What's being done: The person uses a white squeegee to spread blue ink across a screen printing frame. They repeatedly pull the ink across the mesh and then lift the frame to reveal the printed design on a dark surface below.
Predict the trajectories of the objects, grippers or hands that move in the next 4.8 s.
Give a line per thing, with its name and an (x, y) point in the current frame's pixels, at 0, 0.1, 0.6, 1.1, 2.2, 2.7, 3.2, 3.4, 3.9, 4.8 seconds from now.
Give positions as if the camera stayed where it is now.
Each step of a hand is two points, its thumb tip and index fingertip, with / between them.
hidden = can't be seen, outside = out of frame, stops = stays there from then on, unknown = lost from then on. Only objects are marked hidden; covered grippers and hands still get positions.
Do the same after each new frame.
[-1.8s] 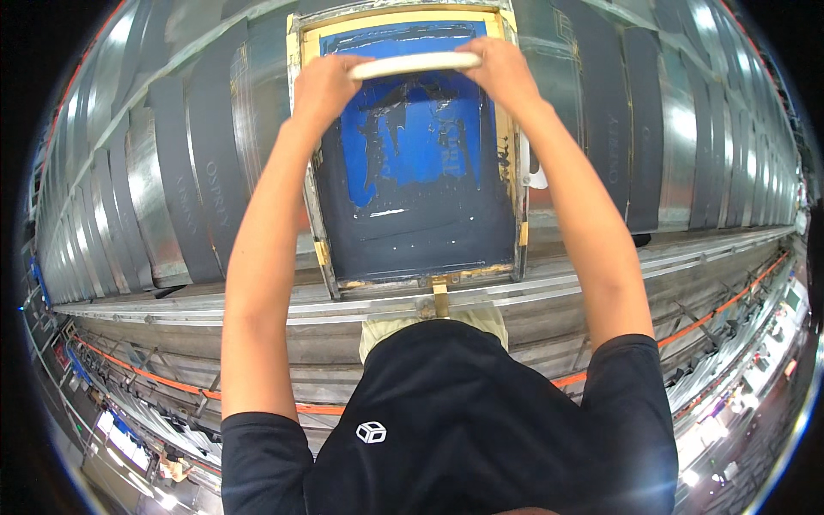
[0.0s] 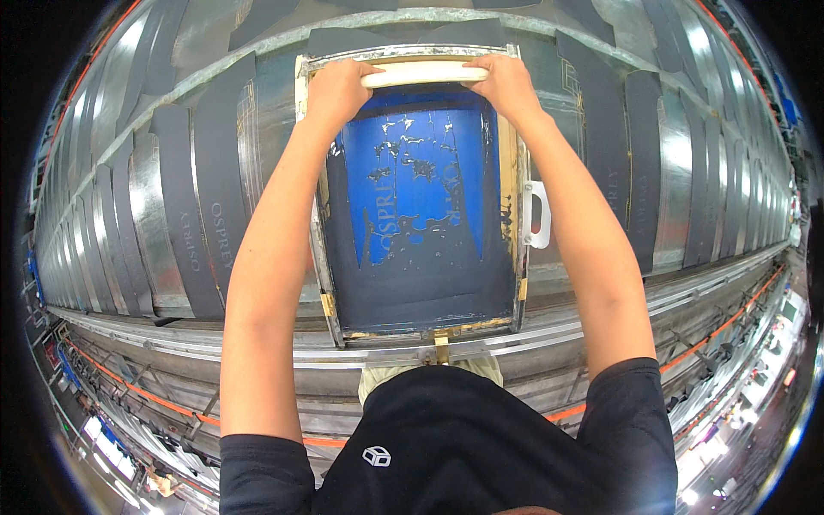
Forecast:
white squeegee: (422, 76) (425, 71) (431, 284) (437, 294) (246, 312) (241, 303) (199, 176) (215, 176) (239, 313) (219, 214)
screen printing frame with blue mesh: (420, 193) (420, 193) (420, 193) (415, 181) (241, 211) (239, 215) (224, 224) stops
left hand: (365, 88)/(379, 71) (363, 90)/(379, 73) (373, 288)/(393, 271) (387, 306)/(400, 283) (220, 328)/(220, 310) (216, 314)/(218, 298) (177, 191)/(184, 175) (185, 192)/(193, 177) (216, 313)/(218, 300) (190, 220)/(197, 213)
right hand: (467, 83)/(465, 67) (467, 84)/(466, 69) (480, 287)/(472, 267) (535, 156)/(539, 146) (304, 175)/(310, 165) (298, 181)/(306, 169) (226, 178)/(222, 153) (251, 176)/(241, 158) (279, 322)/(258, 301) (257, 215)/(245, 198)

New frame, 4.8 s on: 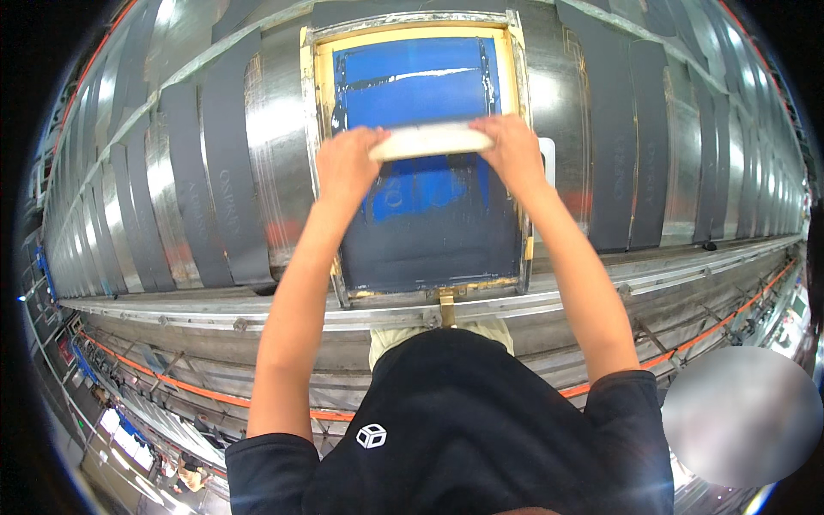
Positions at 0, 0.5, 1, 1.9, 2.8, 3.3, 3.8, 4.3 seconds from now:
white squeegee: (430, 140) (434, 251) (425, 70) (437, 262) (319, 272) (263, 272) (255, 281) (245, 234)
screen printing frame with blue mesh: (422, 154) (422, 154) (422, 154) (422, 154) (289, 163) (235, 184) (243, 185) (242, 181)
left hand: (374, 144)/(386, 136) (377, 263)/(395, 241) (369, 83)/(379, 66) (390, 266)/(399, 252) (286, 296)/(285, 274) (234, 296)/(232, 274) (226, 302)/(227, 285) (217, 249)/(219, 232)
right hand: (483, 149)/(476, 127) (487, 255)/(475, 233) (475, 76)/(469, 58) (482, 267)/(481, 234) (384, 113)/(388, 104) (298, 148)/(305, 139) (310, 135)/(316, 127) (317, 146)/(326, 135)

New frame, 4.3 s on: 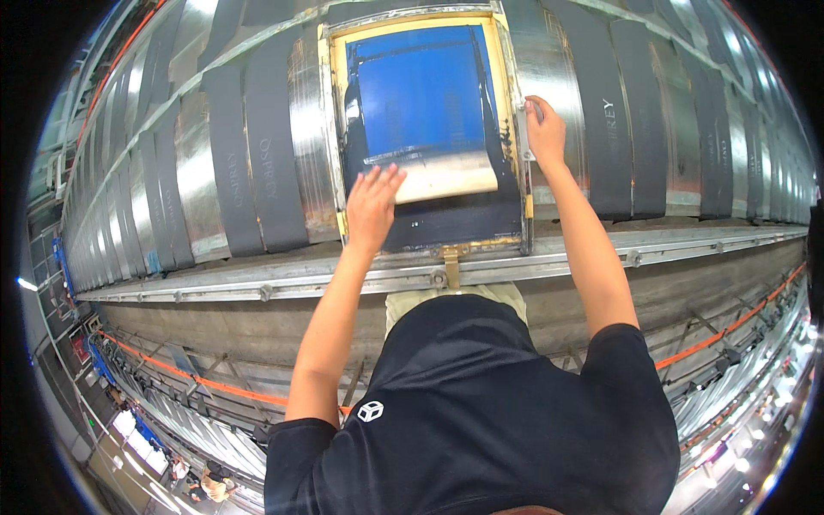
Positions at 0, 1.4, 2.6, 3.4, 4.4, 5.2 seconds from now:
white squeegee: (438, 176) (431, 97) (430, 126) hidden (433, 110) (447, 214)
screen printing frame with blue mesh: (425, 126) (422, 127) (422, 127) (426, 147) (426, 137) (429, 125)
left hand: (386, 193)/(403, 170) (377, 115)/(390, 97) (375, 143)/(390, 121) (372, 68)/(375, 58) (384, 118)/(396, 104) (402, 230)/(408, 212)
right hand: (528, 105)/(529, 100) (481, 100)/(470, 79) (482, 132)/(473, 109) (534, 102)/(535, 99) (482, 114)/(472, 96) (524, 92)/(525, 88)

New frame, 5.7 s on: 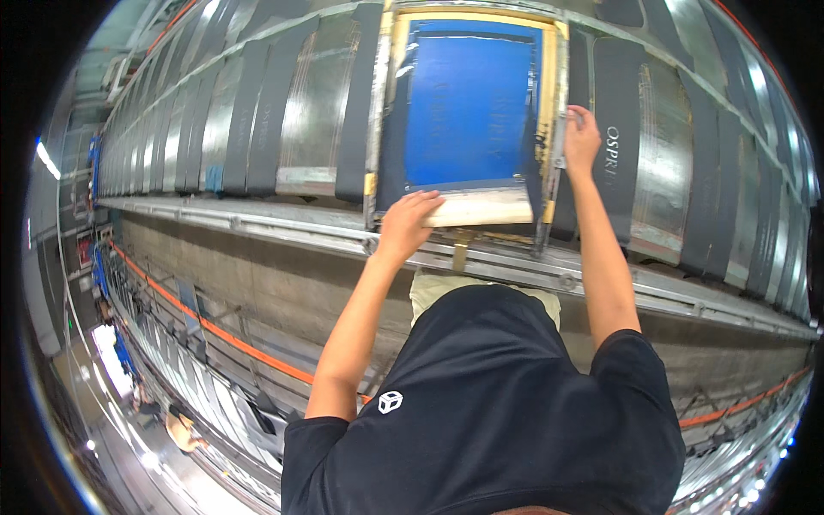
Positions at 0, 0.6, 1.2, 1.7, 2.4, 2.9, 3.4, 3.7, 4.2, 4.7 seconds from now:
white squeegee: (472, 207) (407, 201) (404, 205) (417, 60) (399, 204) (423, 52) (408, 148) (400, 194) (427, 51) (424, 78)
screen printing frame with blue mesh: (469, 122) (413, 123) (414, 127) (404, 117) stops
left hand: (427, 225)/(442, 199) (356, 216)/(371, 192) (357, 213)/(373, 193) (370, 70)/(385, 56) (357, 208)/(373, 190) (379, 63)/(390, 50) (365, 155)/(377, 140) (355, 197)/(371, 179) (386, 59)/(394, 48) (383, 91)/(391, 83)
right hand: (571, 112)/(572, 108) (501, 111)/(504, 106) (508, 108)/(510, 103) (453, 66)/(459, 44) (444, 219)/(435, 191) (459, 57)/(462, 47) (454, 159)/(446, 139) (448, 206)/(440, 183) (466, 57)/(464, 46) (464, 95)/(463, 82)

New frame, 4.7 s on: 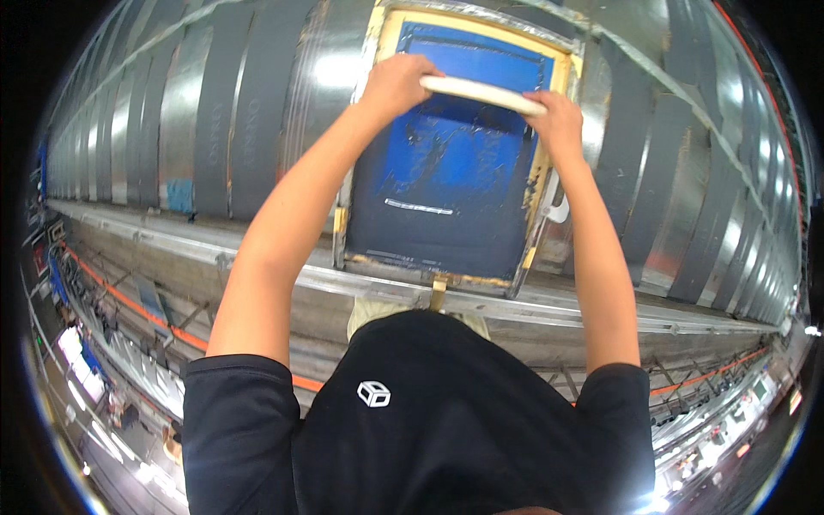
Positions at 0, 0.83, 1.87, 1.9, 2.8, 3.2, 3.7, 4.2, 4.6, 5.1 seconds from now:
white squeegee: (482, 94) (451, 243) (243, 211) (241, 213) (244, 103) (255, 72) (236, 209) (256, 48) (243, 146) (238, 154)
screen printing frame with blue mesh: (453, 148) (461, 130) (267, 119) (268, 120) (257, 125) stops
left hand: (425, 99)/(436, 90) (403, 245)/(417, 228) (219, 224)/(221, 205) (217, 225)/(220, 206) (210, 118)/(219, 99) (220, 85)/(230, 71) (210, 206)/(216, 192) (224, 62)/(233, 49) (212, 150)/(221, 137) (206, 163)/(215, 147)
right hand: (523, 126)/(525, 109) (584, 142)/(583, 136) (346, 98)/(354, 92) (347, 97)/(356, 91) (302, 103)/(314, 83) (294, 76)/(289, 60) (276, 219)/(263, 193) (290, 48)/(289, 34) (281, 152)/(272, 133) (278, 161)/(265, 139)

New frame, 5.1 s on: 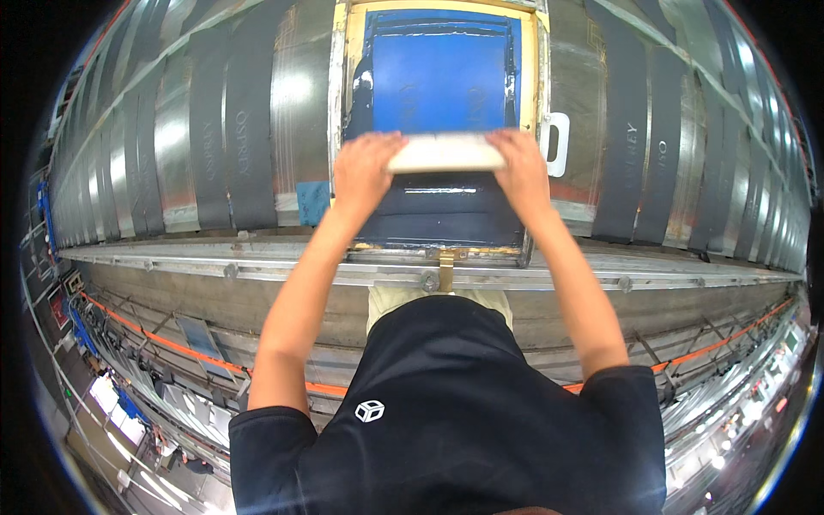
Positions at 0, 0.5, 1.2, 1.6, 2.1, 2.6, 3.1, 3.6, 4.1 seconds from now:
white squeegee: (445, 152) (454, 18) (438, 231) (439, 232) (445, 227) (274, 224) (243, 229) (245, 219) (237, 83)
screen printing frame with blue mesh: (439, 122) (439, 122) (439, 122) (439, 122) (439, 108) (273, 131) (257, 137) (259, 134) (235, 139)
left hand: (381, 161)/(405, 140) (399, 24)/(408, 10) (383, 234)/(404, 215) (378, 245)/(401, 225) (392, 237)/(409, 218) (244, 242)/(249, 220) (215, 246)/(219, 226) (216, 231)/(221, 213) (204, 102)/(214, 87)
right hand: (502, 164)/(491, 138) (493, 30)/(496, 18) (493, 239)/(482, 215) (488, 236)/(502, 199) (561, 88)/(559, 83) (345, 92)/(351, 87) (317, 98)/(323, 93) (320, 97)/(326, 92) (254, 84)/(255, 56)

